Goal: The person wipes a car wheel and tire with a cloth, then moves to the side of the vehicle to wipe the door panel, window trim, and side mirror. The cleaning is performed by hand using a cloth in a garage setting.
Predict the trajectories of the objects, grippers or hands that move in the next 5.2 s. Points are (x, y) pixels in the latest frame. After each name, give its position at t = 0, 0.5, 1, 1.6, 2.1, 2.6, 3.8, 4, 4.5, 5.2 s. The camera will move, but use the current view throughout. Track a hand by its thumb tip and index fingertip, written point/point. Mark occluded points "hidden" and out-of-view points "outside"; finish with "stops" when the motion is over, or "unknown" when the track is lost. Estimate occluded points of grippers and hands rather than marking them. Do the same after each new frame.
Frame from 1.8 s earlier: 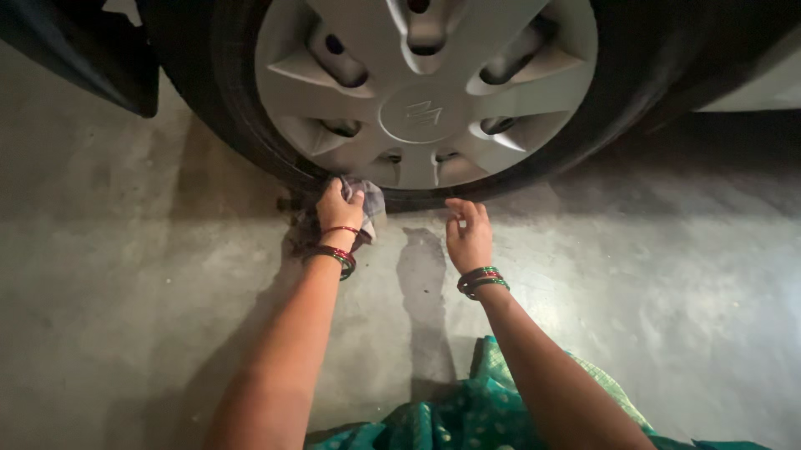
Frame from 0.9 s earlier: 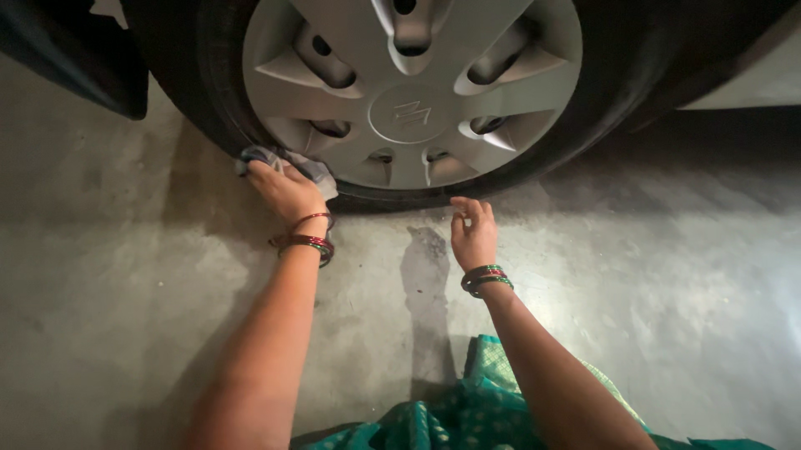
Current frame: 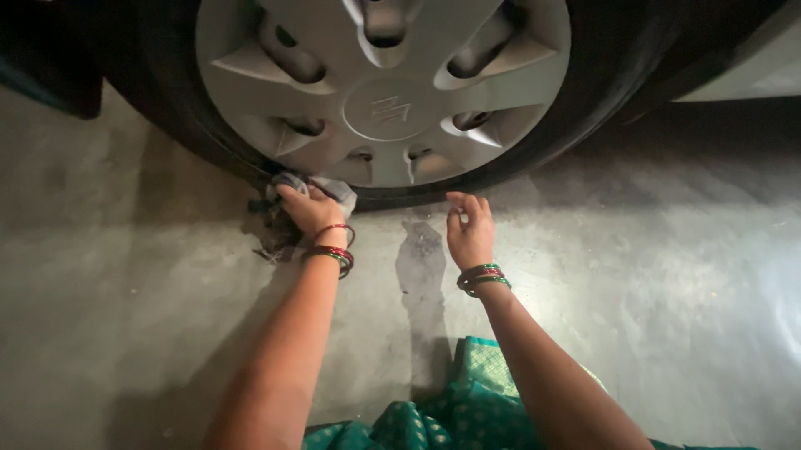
grey checkered cloth: (295, 207) (300, 224) (332, 228) (402, 230) (479, 181) (538, 127) (526, 149) (534, 149) (489, 212) (506, 208)
left hand: (312, 188)/(288, 183) (339, 202)/(319, 200) (379, 203)/(361, 206) (459, 201)/(447, 187) (492, 179)/(487, 172) (483, 149)/(472, 138) (445, 177)/(457, 147) (446, 178)/(458, 149) (442, 183)/(457, 146) (439, 186)/(452, 153)
right hand: (455, 210)/(450, 196) (460, 212)/(455, 199) (470, 216)/(467, 203) (473, 204)/(459, 208) (503, 171)/(507, 169) (556, 112)/(581, 102) (543, 149)/(558, 127) (560, 121)/(578, 101) (514, 190)/(523, 172) (566, 96)/(626, 67)

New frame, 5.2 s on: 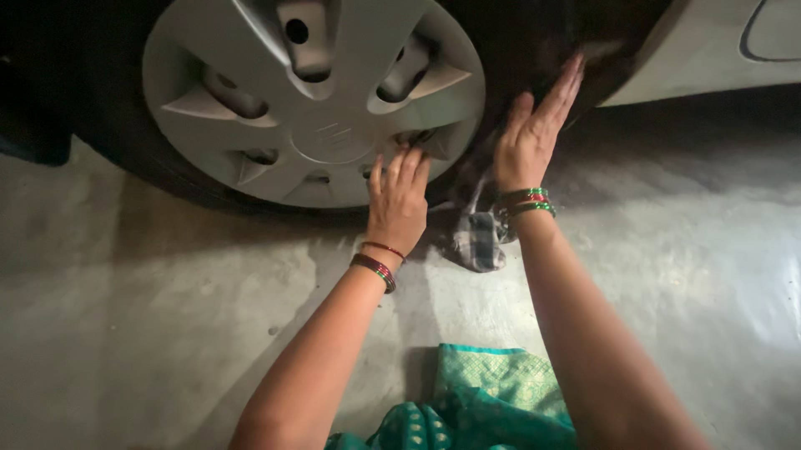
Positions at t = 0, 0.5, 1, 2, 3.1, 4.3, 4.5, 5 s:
grey checkered cloth: (482, 206) (481, 218) (488, 210) (478, 223) (475, 230) (470, 217) (471, 212) (489, 201)
right hand: (526, 93)/(578, 60) (520, 135)/(545, 115) (562, 76)/(601, 40) (542, 132)/(582, 110) (519, 163)/(556, 140) (464, 194)/(465, 185) (490, 177)/(495, 168) (524, 136)/(545, 121)

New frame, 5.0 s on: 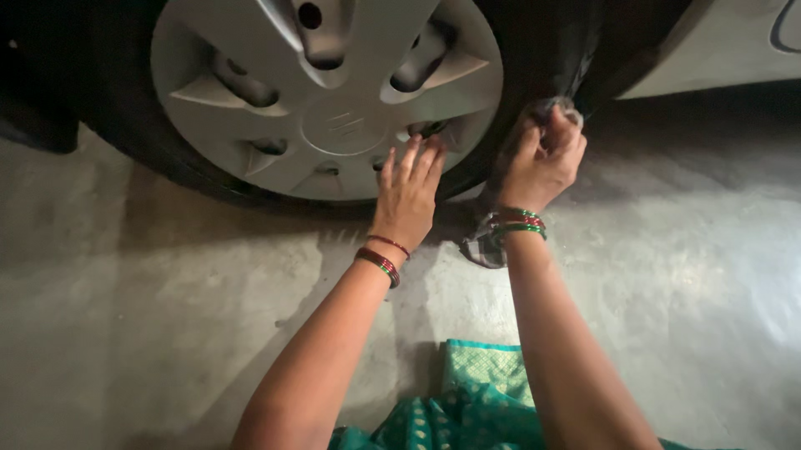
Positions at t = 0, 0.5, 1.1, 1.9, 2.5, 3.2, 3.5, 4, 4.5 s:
grey checkered cloth: (498, 194) (481, 200) (482, 199) (471, 204) (470, 205) (461, 195) (456, 192) (465, 195) (464, 191)
left hand: (425, 185)/(441, 144) (427, 187)/(445, 145) (427, 187)/(445, 146) (426, 187)/(442, 145) (424, 187)/(440, 147) (420, 193)/(439, 152) (420, 195)/(437, 155) (421, 195)/(436, 156) (428, 194)/(435, 172)
right hand: (532, 128)/(554, 112) (489, 168)/(502, 161) (511, 121)/(521, 102) (485, 164)/(488, 145) (491, 144)/(501, 124) (469, 129)/(488, 112) (475, 133)/(492, 116) (499, 120)/(516, 112) (488, 103)/(494, 86)

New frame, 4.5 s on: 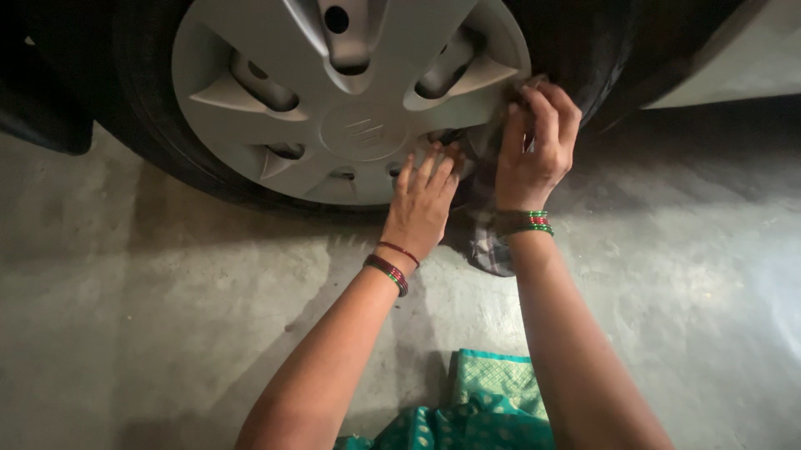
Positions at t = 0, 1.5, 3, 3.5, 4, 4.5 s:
grey checkered cloth: (488, 194) (496, 195) (472, 136) (481, 153) (490, 137) (489, 47)
left hand: (445, 194)/(454, 172) (417, 161)/(410, 100) (405, 142)/(418, 103) (410, 125)/(422, 93) (463, 149)/(441, 154) (466, 62)/(467, 65)
right hand: (519, 106)/(527, 89) (529, 117)/(534, 104) outside (536, 45)/(546, 34) outside outside

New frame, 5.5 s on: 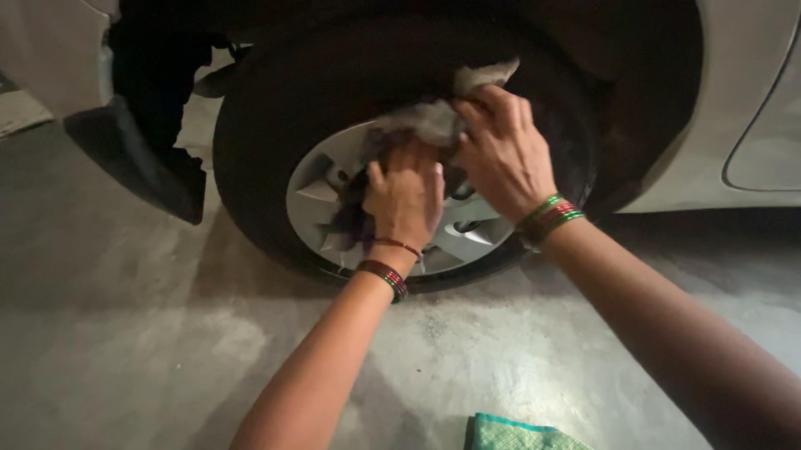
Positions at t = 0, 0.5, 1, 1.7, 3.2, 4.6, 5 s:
grey checkered cloth: (419, 131) (427, 148) (379, 161) (377, 178) (328, 190) (299, 173) (305, 166)
left hand: (439, 166)/(432, 138) (430, 175)/(422, 145) (384, 186)/(378, 153) (378, 184)/(362, 157) (351, 183)/(324, 166) (341, 176)/(322, 141) (305, 165)/(288, 149)
right hand: (467, 141)/(463, 104) (470, 154)/(477, 128) (490, 152)/(493, 114) (480, 169)/(490, 113) (476, 171)/(490, 113) (468, 165)/(490, 105) (476, 165)/(503, 103)

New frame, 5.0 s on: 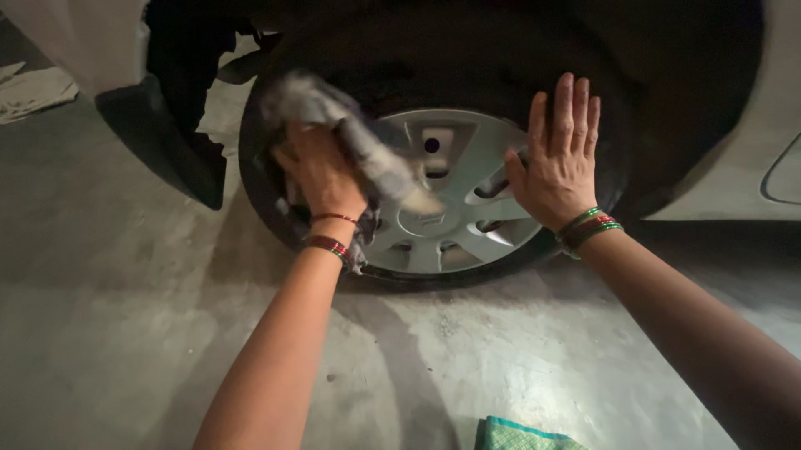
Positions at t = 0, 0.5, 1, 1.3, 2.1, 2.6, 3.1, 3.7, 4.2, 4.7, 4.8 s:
grey checkered cloth: (340, 144) (306, 186) (306, 162) (300, 190) (311, 243) (318, 254) (322, 267) (336, 286) (335, 283) (301, 247) (293, 238)
left hand: (341, 143)/(326, 126) (324, 173)/(283, 160) (333, 160)/(291, 139) (314, 176)/(266, 167) (305, 222)/(277, 228) (319, 234)/(308, 242) (325, 250)/(324, 261) (341, 270)/(349, 284) (336, 260)/(347, 273) (293, 225)/(311, 235) (281, 212)/(298, 223)
right hand: (509, 154)/(543, 92) (521, 149)/(553, 90) (523, 151)/(559, 95) (521, 152)/(555, 94) (521, 153)/(549, 94) (511, 150)/(543, 94) (514, 156)/(541, 93) (506, 157)/(534, 96) (497, 147)/(533, 90) stops

